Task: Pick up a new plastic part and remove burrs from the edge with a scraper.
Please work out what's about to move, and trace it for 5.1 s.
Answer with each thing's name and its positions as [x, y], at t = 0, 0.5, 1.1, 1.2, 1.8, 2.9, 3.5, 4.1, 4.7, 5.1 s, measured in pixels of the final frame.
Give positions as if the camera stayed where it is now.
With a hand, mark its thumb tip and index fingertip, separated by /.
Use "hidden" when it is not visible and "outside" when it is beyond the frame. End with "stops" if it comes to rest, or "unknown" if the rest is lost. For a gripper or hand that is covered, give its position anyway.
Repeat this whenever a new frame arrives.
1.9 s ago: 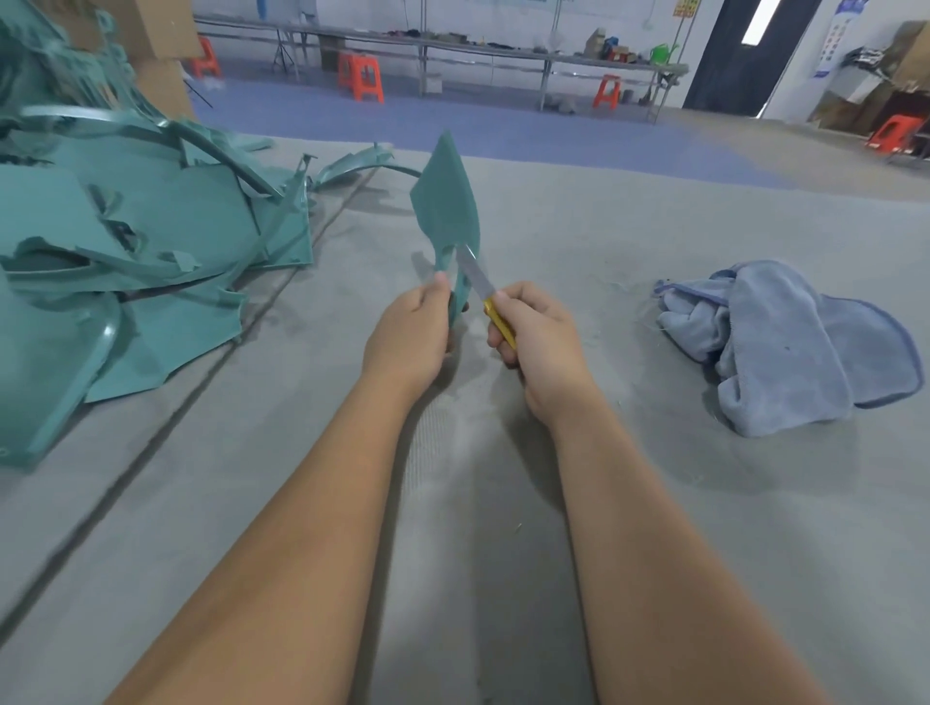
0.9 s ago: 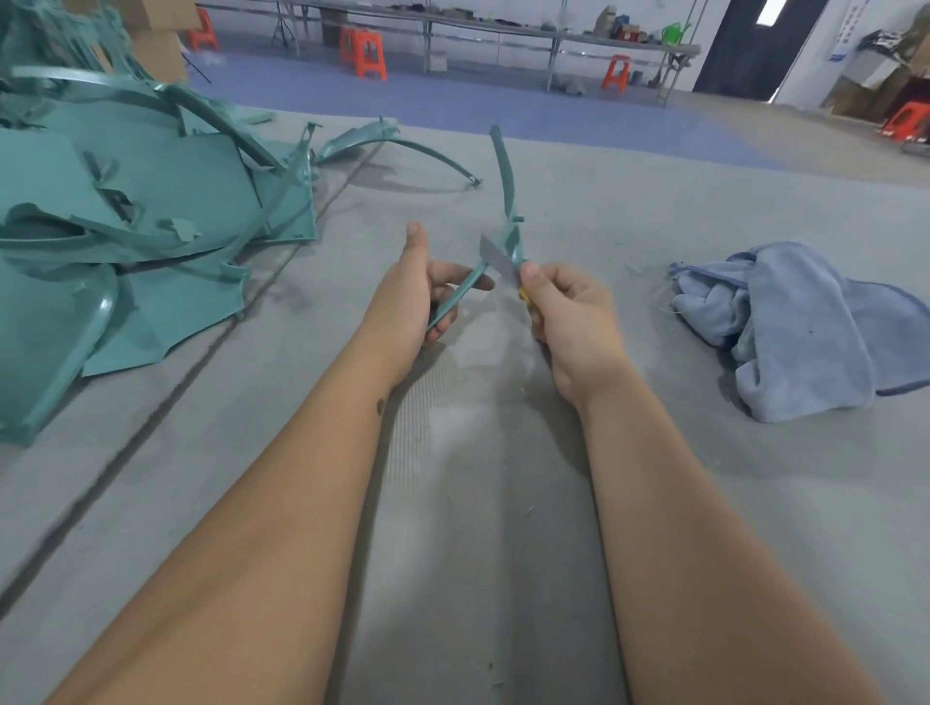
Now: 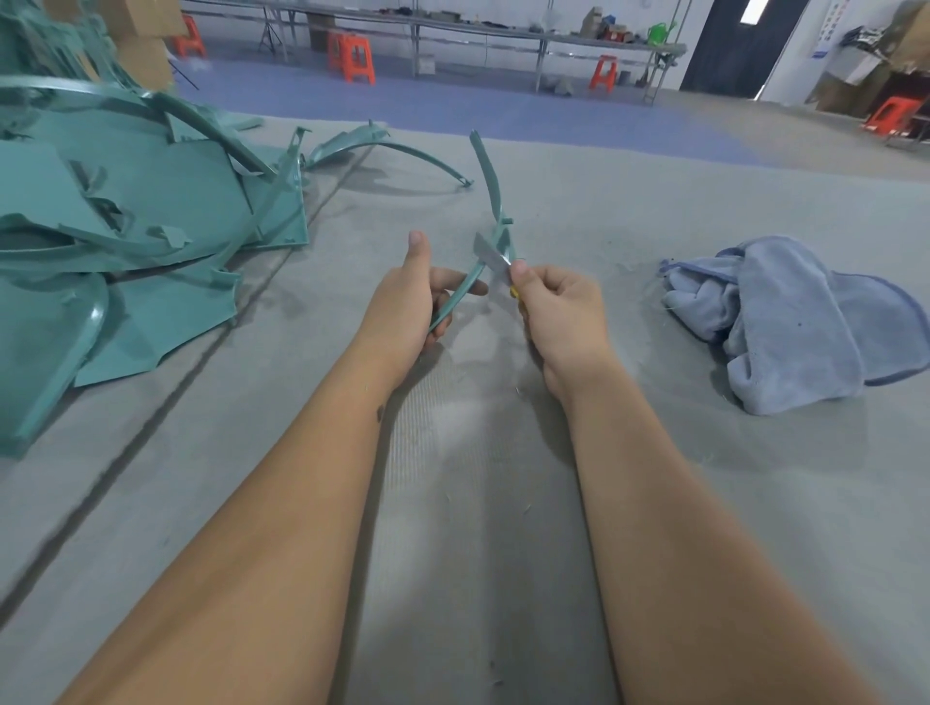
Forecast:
teal plastic panel with curved arm: [500, 228] [504, 229] [533, 222] [526, 227] [512, 232] [525, 233] [532, 264] [539, 233] [532, 256] [516, 247]
yellow-handled scraper knife: [503, 269] [499, 273] [525, 266] [514, 273] [484, 285] [483, 281] [516, 240] [488, 274] [579, 230] [585, 224]
left hand: [413, 229]/[490, 294] [419, 229]/[487, 293] [469, 296]/[482, 317] [455, 297]/[475, 312] [417, 296]/[437, 305] [460, 275]/[462, 289] [481, 293]/[474, 286] [473, 275]/[453, 322] [475, 280]/[478, 297] [452, 270]/[469, 268]
right hand: [514, 260]/[504, 291] [505, 261]/[503, 298] [531, 246]/[523, 276] [518, 249]/[514, 282] [493, 275]/[496, 304] [490, 272]/[499, 309] [529, 229]/[535, 270] [506, 263]/[517, 304] [588, 228]/[585, 266] [604, 211]/[581, 233]

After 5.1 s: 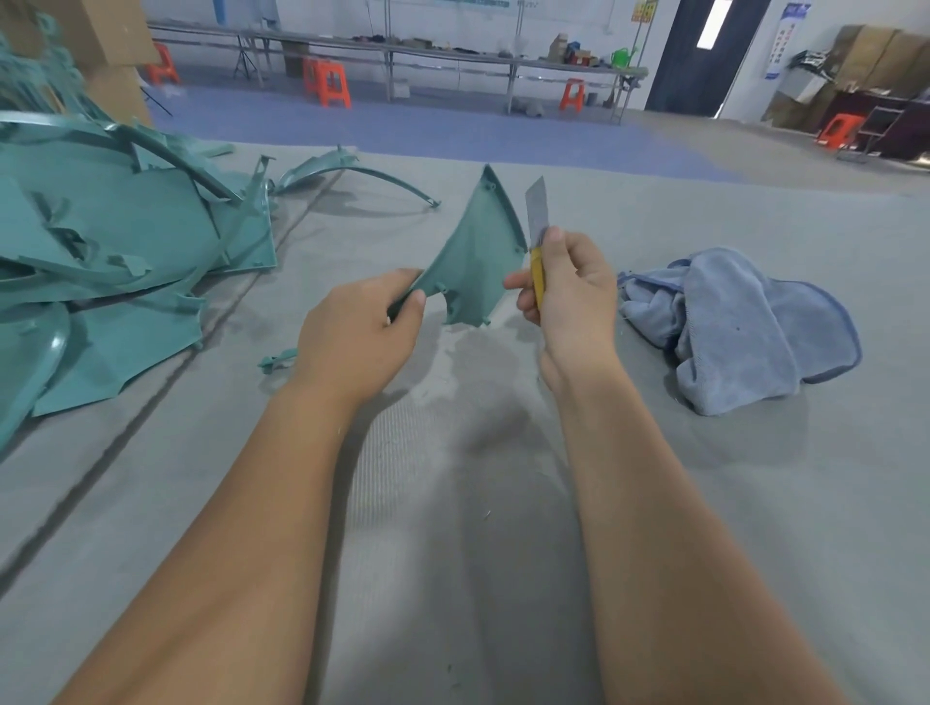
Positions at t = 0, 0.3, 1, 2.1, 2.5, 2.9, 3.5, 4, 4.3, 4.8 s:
teal plastic panel with curved arm: [474, 265] [472, 266] [467, 271] [494, 250] [477, 286] [474, 283] [471, 251] [474, 268] [479, 266] [481, 263]
yellow-handled scraper knife: [536, 241] [518, 239] [467, 237] [463, 275] [493, 257] [499, 246] [461, 265] [506, 216] [526, 239] [541, 194]
left hand: [413, 288]/[430, 286] [424, 286]/[420, 317] [413, 287]/[403, 318] [444, 299]/[415, 333] [446, 302]/[410, 337] [435, 305]/[397, 339] stops
right hand: [553, 229]/[532, 250] [534, 225]/[488, 242] [481, 241]/[466, 271] [476, 265]/[480, 297] [503, 250]/[500, 274] [512, 246]/[510, 268] [473, 256]/[468, 281] [521, 206]/[513, 233] [532, 222]/[517, 239] [546, 205]/[529, 207]

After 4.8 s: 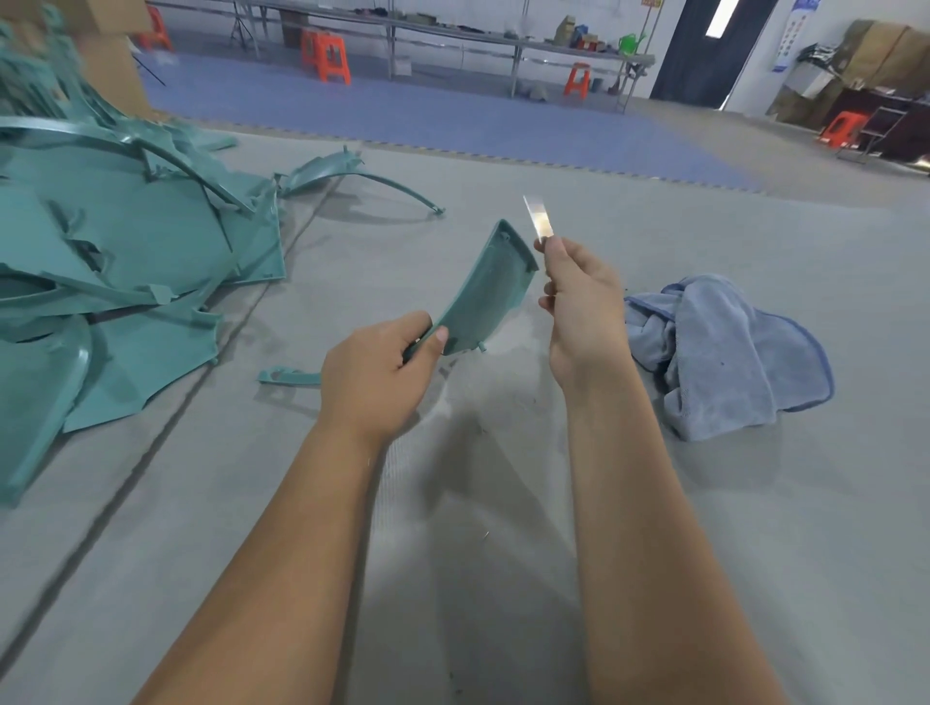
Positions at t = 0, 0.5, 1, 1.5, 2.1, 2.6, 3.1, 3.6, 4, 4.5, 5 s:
teal plastic panel with curved arm: [485, 295] [484, 297] [475, 302] [482, 297] [479, 305] [471, 303] [476, 303] [468, 303] [479, 308] [486, 269] [463, 303]
yellow-handled scraper knife: [545, 233] [513, 232] [492, 259] [501, 227] [499, 242] [480, 274] [494, 241] [478, 285] [510, 273] [444, 313] [475, 276]
left hand: [436, 328]/[403, 358] [436, 332]/[403, 360] [436, 329]/[405, 356] [434, 331]/[406, 360] [435, 333]/[411, 364] [435, 329]/[406, 361] [434, 329]/[401, 360] [434, 324]/[399, 360] [425, 348]/[433, 337] [420, 327]/[423, 344] [430, 328]/[387, 324]
right hand: [549, 242]/[533, 245] [525, 240]/[514, 236] [505, 263]/[494, 264] [518, 234]/[505, 235] [513, 251]/[500, 253] [493, 276]/[479, 280] [506, 248]/[494, 253] [486, 287]/[475, 289] [520, 273]/[514, 275] [447, 308]/[445, 323] [487, 273]/[483, 291]

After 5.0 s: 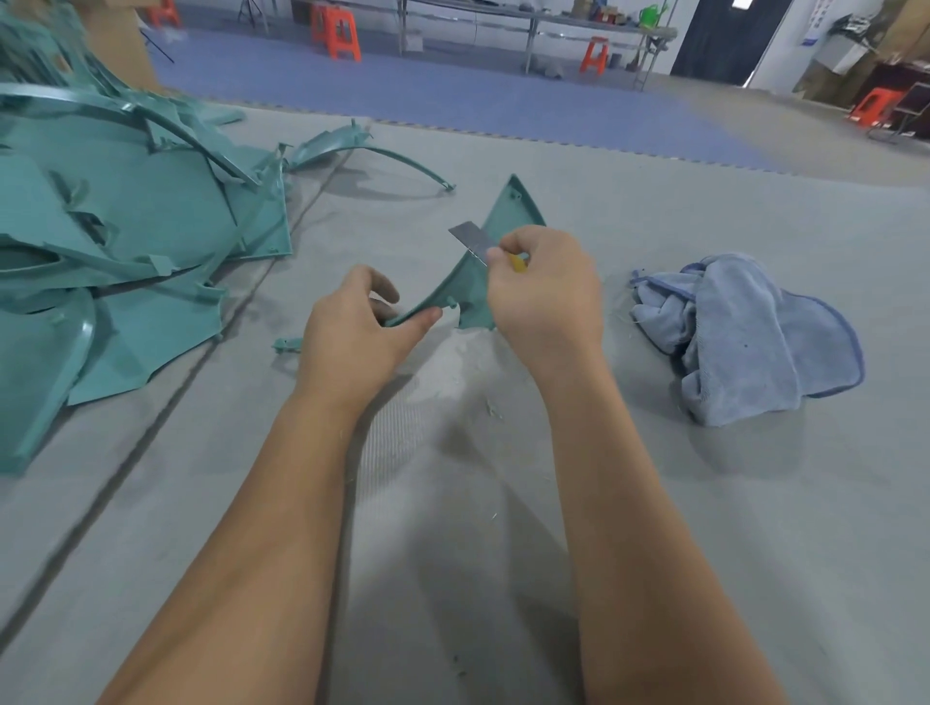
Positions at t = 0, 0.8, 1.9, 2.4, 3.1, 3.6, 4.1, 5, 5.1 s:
teal plastic panel with curved arm: [474, 279] [493, 266] [545, 276] [499, 257] [520, 253] [535, 255] [519, 267] [525, 268] [531, 264]
yellow-handled scraper knife: [487, 250] [597, 270] [665, 273] [528, 265] [510, 276] [529, 263] [474, 303] [479, 300] [508, 275]
left hand: [439, 304]/[395, 300] [427, 293]/[435, 276] [440, 320]/[459, 298] [433, 310]/[450, 284] [441, 320]/[461, 306] [446, 322]/[466, 308] [442, 320]/[465, 301] stops
right hand: [499, 247]/[494, 266] [582, 281]/[581, 286] [596, 285]/[588, 243] [532, 269]/[540, 317] [510, 276]/[526, 332] [532, 269]/[527, 314] [481, 304]/[508, 342] [487, 299]/[510, 344] [509, 282]/[519, 331]

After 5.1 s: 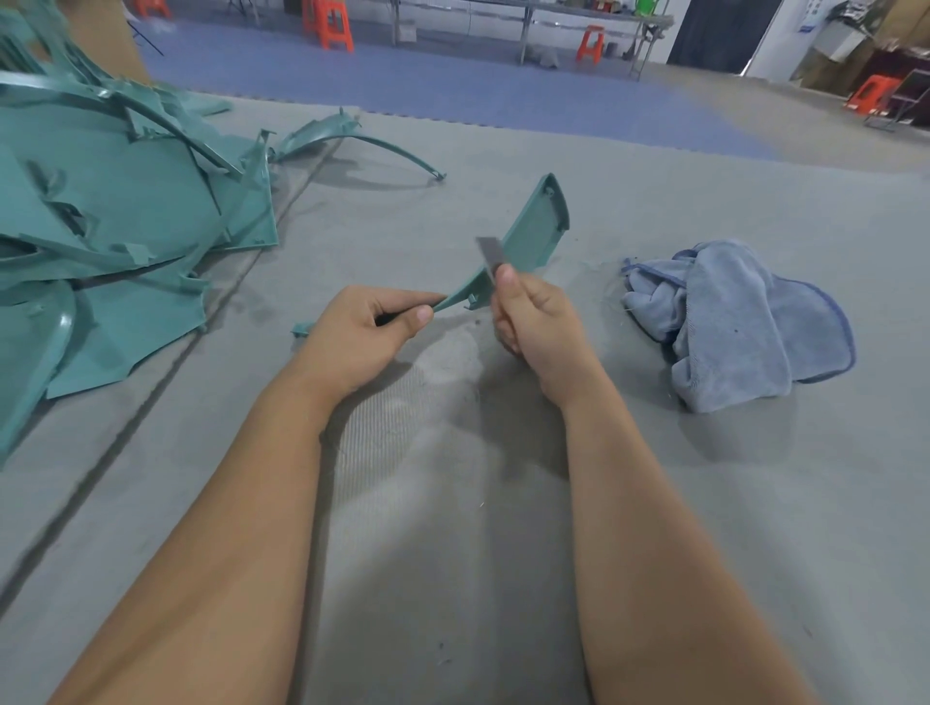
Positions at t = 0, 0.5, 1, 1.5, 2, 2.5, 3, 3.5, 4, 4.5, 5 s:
teal plastic panel with curved arm: [519, 250] [520, 250] [510, 263] [513, 246] [424, 239] [391, 274] [401, 228] [427, 258] [424, 244] [419, 252] [417, 241]
yellow-handled scraper knife: [496, 262] [496, 266] [624, 280] [610, 262] [488, 281] [467, 294] [466, 298] [496, 271] [440, 325] [521, 275] [530, 270]
left hand: [427, 308]/[450, 288] [425, 313]/[445, 291] [429, 324]/[443, 303] [403, 294]/[433, 283] [280, 230]/[367, 259] [372, 276]/[385, 276] [392, 273]/[396, 246] [405, 289]/[416, 269] [401, 283]/[416, 262] [394, 288]/[409, 264] [393, 286]/[400, 250]
right hand: [496, 269]/[507, 318] [499, 272]/[507, 319] [626, 242]/[602, 287] [570, 255]/[573, 260] [460, 281]/[459, 276] [440, 300]/[446, 310] [460, 295]/[458, 315] [501, 276]/[492, 297] [446, 309]/[448, 337] [524, 266]/[510, 284] [534, 266]/[512, 275]

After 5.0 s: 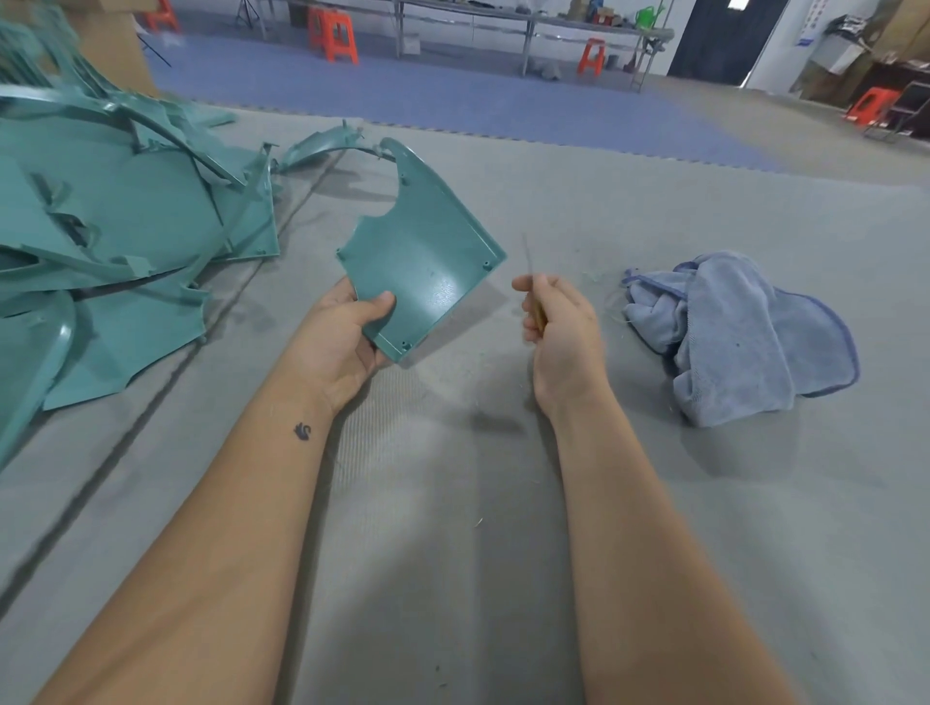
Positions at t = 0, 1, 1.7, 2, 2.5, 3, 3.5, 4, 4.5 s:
teal plastic panel with curved arm: [418, 254] [404, 265] [410, 259] [404, 256] [419, 223] [433, 226] [421, 221] [419, 230] [398, 226]
yellow-handled scraper knife: [532, 283] [475, 299] [499, 286] [450, 325] [523, 276] [523, 278] [529, 272] [515, 283] [475, 314]
left hand: [394, 299]/[402, 263] [385, 301]/[393, 269] [394, 300]/[397, 262] [388, 298]/[392, 263] [394, 290]/[394, 235] [409, 290]/[409, 239] [400, 282]/[397, 229] [398, 282]/[397, 237] [386, 283]/[378, 240]
right hand: [535, 280]/[513, 289] [485, 306]/[481, 316] [506, 292]/[503, 303] [457, 328]/[455, 337] [530, 285]/[523, 293] [529, 289]/[522, 294] [532, 283]/[525, 288] [521, 292]/[515, 302] [488, 313]/[484, 320]

